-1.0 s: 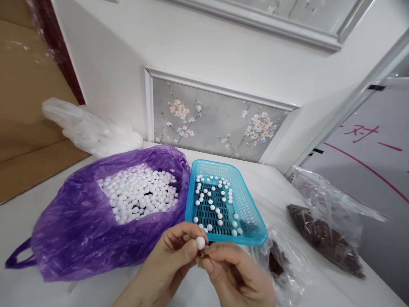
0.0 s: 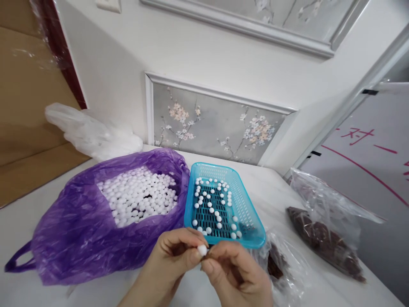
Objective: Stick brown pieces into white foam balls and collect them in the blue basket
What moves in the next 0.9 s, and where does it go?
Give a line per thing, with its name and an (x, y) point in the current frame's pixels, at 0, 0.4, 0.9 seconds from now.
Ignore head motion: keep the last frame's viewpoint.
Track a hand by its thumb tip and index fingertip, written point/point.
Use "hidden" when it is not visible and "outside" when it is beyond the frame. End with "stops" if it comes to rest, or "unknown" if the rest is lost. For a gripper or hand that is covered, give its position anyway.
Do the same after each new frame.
white foam ball: (202, 250) (203, 254) (206, 261)
left hand: (202, 252)/(201, 249) (203, 256)/(200, 253) (207, 266)/(204, 262)

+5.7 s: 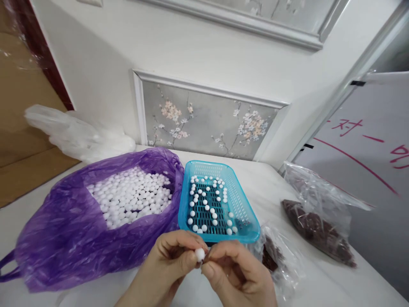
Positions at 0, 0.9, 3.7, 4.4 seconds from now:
white foam ball: hidden hidden (191, 230) (201, 243)
small brown piece: hidden hidden (245, 251) (210, 248)
left hand: (200, 255)/(199, 254) (203, 260)/(201, 258) (191, 231)/(190, 223) (203, 249)/(205, 242)
right hand: (204, 264)/(208, 265) (205, 261)/(212, 260) (253, 255)/(245, 247) (217, 253)/(214, 253)

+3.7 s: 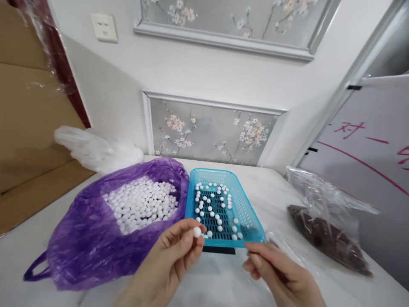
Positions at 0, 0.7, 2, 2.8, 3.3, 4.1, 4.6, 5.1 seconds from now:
white foam ball: (197, 232) (206, 245) (205, 248) (206, 255) (210, 260) (205, 246) (212, 211) hidden
small brown piece: (248, 253) (215, 249) (208, 255) (210, 261) hidden hidden hidden hidden
left hand: (197, 233)/(196, 227) (209, 250)/(210, 244) (206, 247)/(206, 246) (207, 254)/(207, 253) (210, 261)/(209, 259) (208, 248)/(198, 214) (213, 216)/(216, 195) (160, 220)/(167, 216)
right hand: (255, 256)/(248, 249) (221, 253)/(218, 254) (209, 261)/(211, 258) (208, 261)/(215, 261) (209, 262)/(218, 264) unknown

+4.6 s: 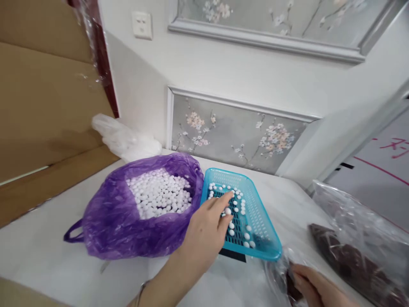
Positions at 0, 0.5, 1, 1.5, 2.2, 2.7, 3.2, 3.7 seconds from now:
white foam ball: hidden hidden (188, 192) (220, 233) (228, 247) (228, 250) (230, 255) (231, 258)
small brown piece: hidden hidden hidden (271, 260) (237, 257) (232, 257) (233, 261) hidden
left hand: (229, 216)/(234, 195) (174, 210)/(181, 208) (191, 197)/(191, 192) (219, 241)/(220, 229) (230, 250)/(232, 249) (230, 254)/(231, 250) (234, 260)/(234, 254) (237, 264)/(237, 256)

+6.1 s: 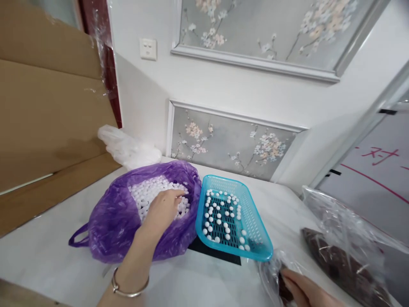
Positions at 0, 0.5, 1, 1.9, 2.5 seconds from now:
white foam ball: hidden hidden (190, 203) (216, 216) (228, 228)
left hand: (182, 198)/(188, 195) (181, 210)/(180, 203) (189, 201)/(193, 203) (214, 218)/(218, 213) (232, 233)/(226, 214)

